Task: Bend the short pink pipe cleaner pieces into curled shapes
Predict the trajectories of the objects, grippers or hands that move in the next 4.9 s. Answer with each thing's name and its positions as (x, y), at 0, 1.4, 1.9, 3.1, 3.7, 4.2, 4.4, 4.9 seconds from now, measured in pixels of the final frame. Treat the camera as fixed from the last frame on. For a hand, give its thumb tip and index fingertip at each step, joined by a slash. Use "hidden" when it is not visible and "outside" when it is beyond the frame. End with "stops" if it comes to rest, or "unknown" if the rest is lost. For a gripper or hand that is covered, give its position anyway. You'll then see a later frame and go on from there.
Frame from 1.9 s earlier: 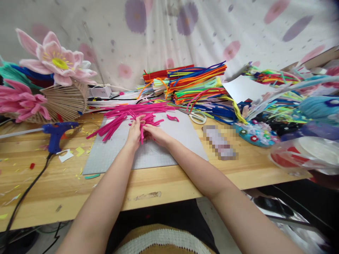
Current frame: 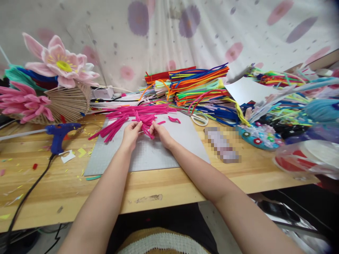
bunch of short pink pipe cleaner pieces: (145, 128) (145, 130) (139, 128) (135, 131) (133, 125) (134, 126) (135, 126) (144, 124)
left hand: (145, 121)/(142, 125) (149, 126)/(141, 130) (140, 122)/(136, 127) (127, 117)/(127, 118) (127, 114)/(126, 113) (129, 114)/(128, 112) (128, 113)/(128, 112) (146, 122)/(145, 124)
right hand: (151, 121)/(151, 133) (145, 132)/(147, 133) (139, 131)/(141, 137) (135, 135)/(138, 141) (132, 126)/(134, 134) (135, 127)/(136, 134) (136, 127)/(136, 135) (143, 125)/(142, 133)

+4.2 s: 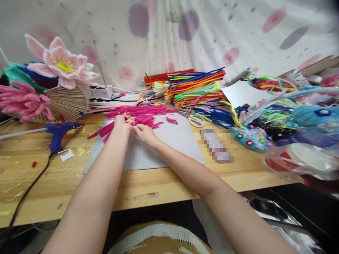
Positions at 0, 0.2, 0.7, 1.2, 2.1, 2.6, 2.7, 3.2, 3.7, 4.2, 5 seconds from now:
bunch of short pink pipe cleaner pieces: (132, 126) (133, 126) (142, 125) (144, 125) (146, 126) (143, 131) (143, 131) (143, 132) (145, 128) (140, 128) (144, 131)
left hand: (127, 115)/(126, 112) (126, 113)/(127, 112) (144, 122)/(143, 124) (147, 129)/(145, 132) (145, 128)/(144, 133) (148, 128)/(144, 132) (148, 129)/(145, 132) (147, 129)/(146, 130) (145, 129)/(145, 130) (142, 126)/(141, 127) (147, 129)/(145, 131)
right hand: (133, 127)/(134, 134) (134, 127)/(135, 135) (141, 126)/(140, 133) (144, 120)/(148, 124) (148, 121)/(151, 124) (145, 128)/(145, 129) (145, 127)/(146, 129) (145, 125)/(149, 128) (145, 126)/(149, 128) (152, 121)/(154, 115) (146, 125)/(147, 126)

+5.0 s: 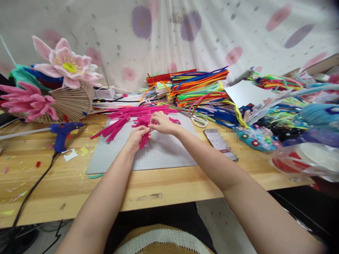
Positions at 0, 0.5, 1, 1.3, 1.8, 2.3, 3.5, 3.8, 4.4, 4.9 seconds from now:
bunch of short pink pipe cleaner pieces: (147, 131) (147, 127) (146, 131) (145, 131) (146, 126) (145, 131) (153, 128) (151, 127) (154, 125) (145, 127)
left hand: (150, 129)/(148, 131) (146, 128)/(146, 130) (149, 128)/(148, 129) (149, 128)/(147, 129) (146, 129)/(147, 129) (145, 124)/(143, 126) (150, 129)/(152, 131) (152, 129)/(153, 133) (148, 135)/(148, 138) (145, 126)/(144, 130)
right hand: (149, 126)/(150, 126) (147, 124)/(150, 125) (149, 124)/(149, 124) (147, 124)/(149, 126) (148, 125)/(149, 124) (146, 127)/(146, 127) (152, 126)/(150, 127) (149, 126)/(147, 129) (153, 123)/(151, 125) (146, 130)/(147, 133)

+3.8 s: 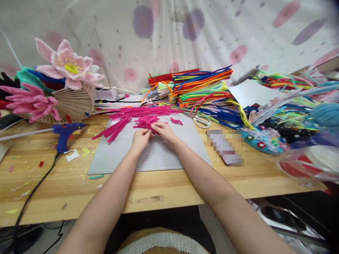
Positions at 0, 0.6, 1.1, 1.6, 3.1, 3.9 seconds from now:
bunch of short pink pipe cleaner pieces: (152, 128) (155, 126) (146, 128) stops
left hand: (153, 130)/(154, 134) (149, 136)/(149, 139) (146, 126)/(145, 130) (144, 123)/(140, 130) (145, 124)/(146, 123) (145, 125)/(145, 126)
right hand: (150, 127)/(149, 130) (155, 123)/(152, 126) (147, 130)/(148, 134) (144, 131)/(146, 138) (146, 126)/(151, 134) (146, 128)/(150, 134)

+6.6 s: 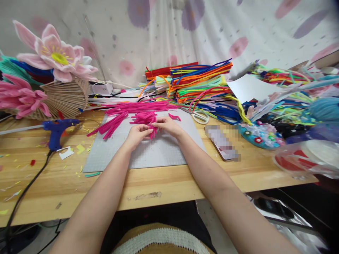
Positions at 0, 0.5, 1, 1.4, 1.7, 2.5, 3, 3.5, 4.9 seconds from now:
bunch of short pink pipe cleaner pieces: (153, 130) (153, 130) (152, 126) (153, 127) (154, 128) (154, 125) (154, 124) (149, 120) (154, 123)
right hand: (151, 125)/(153, 127) (151, 125)/(153, 127) (151, 121)/(155, 123) (152, 122)/(155, 123) (152, 122)/(155, 125) (151, 118)/(156, 123) (151, 118)/(156, 122) (150, 118)/(152, 125) (152, 115)/(156, 121)

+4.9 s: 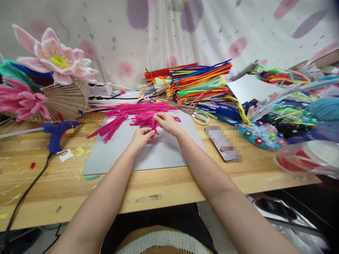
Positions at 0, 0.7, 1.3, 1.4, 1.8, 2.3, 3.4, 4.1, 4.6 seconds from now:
bunch of short pink pipe cleaner pieces: (154, 125) (154, 126) (150, 123) (150, 123) (145, 122) (145, 122) (146, 121) (145, 120) (145, 123)
left hand: (159, 131)/(157, 133) (158, 131)/(155, 136) (154, 128)/(154, 128) (154, 127)/(154, 127) (148, 127)/(140, 114) (153, 130)/(137, 115) (152, 129)/(138, 116) (148, 127)/(138, 120) (146, 124)/(146, 123)
right hand: (152, 117)/(156, 122) (149, 120)/(154, 125) (148, 121)/(153, 126) (148, 121)/(152, 125) (147, 129)/(151, 131) (147, 128)/(151, 129) (146, 127)/(151, 129) (145, 124)/(152, 126) (145, 121)/(153, 125)

